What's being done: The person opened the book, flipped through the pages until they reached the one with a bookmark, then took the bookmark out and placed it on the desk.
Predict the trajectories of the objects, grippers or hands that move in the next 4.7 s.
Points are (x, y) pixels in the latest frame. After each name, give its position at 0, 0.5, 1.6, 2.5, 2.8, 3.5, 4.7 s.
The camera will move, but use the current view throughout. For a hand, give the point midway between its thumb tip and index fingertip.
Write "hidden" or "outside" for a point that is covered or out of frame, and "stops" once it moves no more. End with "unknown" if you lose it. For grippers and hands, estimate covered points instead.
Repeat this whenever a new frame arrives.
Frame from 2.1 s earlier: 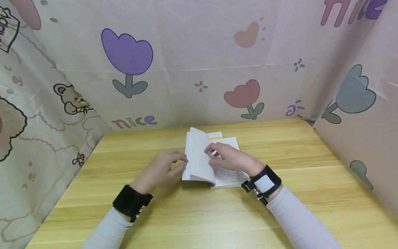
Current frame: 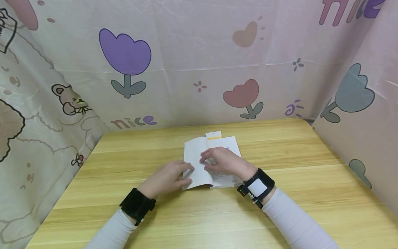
right hand: (199, 167) (200, 166) (224, 154) (235, 161) (235, 160) (236, 157) (222, 143)

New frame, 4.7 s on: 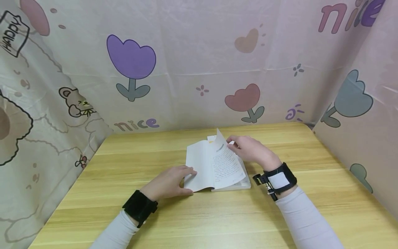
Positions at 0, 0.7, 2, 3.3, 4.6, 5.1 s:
left hand: (190, 185) (190, 184) (188, 170) (191, 170) (192, 181) (191, 186)
right hand: (224, 145) (210, 149) (204, 160) (197, 164) stops

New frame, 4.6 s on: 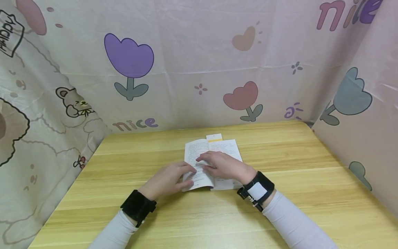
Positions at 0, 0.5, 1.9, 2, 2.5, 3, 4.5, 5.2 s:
right hand: (196, 166) (197, 165) (236, 161) (236, 161) (235, 154) (235, 149) (218, 155) (210, 161)

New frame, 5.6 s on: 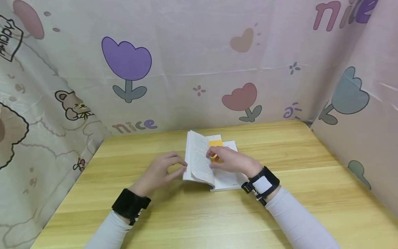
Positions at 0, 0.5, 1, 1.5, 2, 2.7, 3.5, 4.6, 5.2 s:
yellow and white bookmark: (215, 145) (215, 145) (215, 145) (215, 145) (215, 145) (215, 145) (210, 154) (209, 150) (211, 148)
left hand: (182, 169) (179, 167) (189, 175) (192, 185) stops
right hand: (204, 164) (201, 165) (197, 167) (194, 169) (195, 170) (211, 157) (211, 154) (213, 153) (216, 148)

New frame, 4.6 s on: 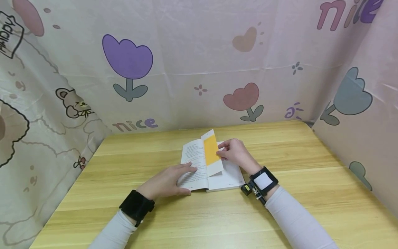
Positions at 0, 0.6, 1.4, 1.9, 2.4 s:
yellow and white bookmark: (212, 152) (215, 150) (228, 142) (241, 141) (247, 144)
left hand: (190, 183) (190, 183) (187, 185) (183, 186) (183, 186)
right hand: (214, 152) (217, 148) (231, 140) (245, 138) (253, 143)

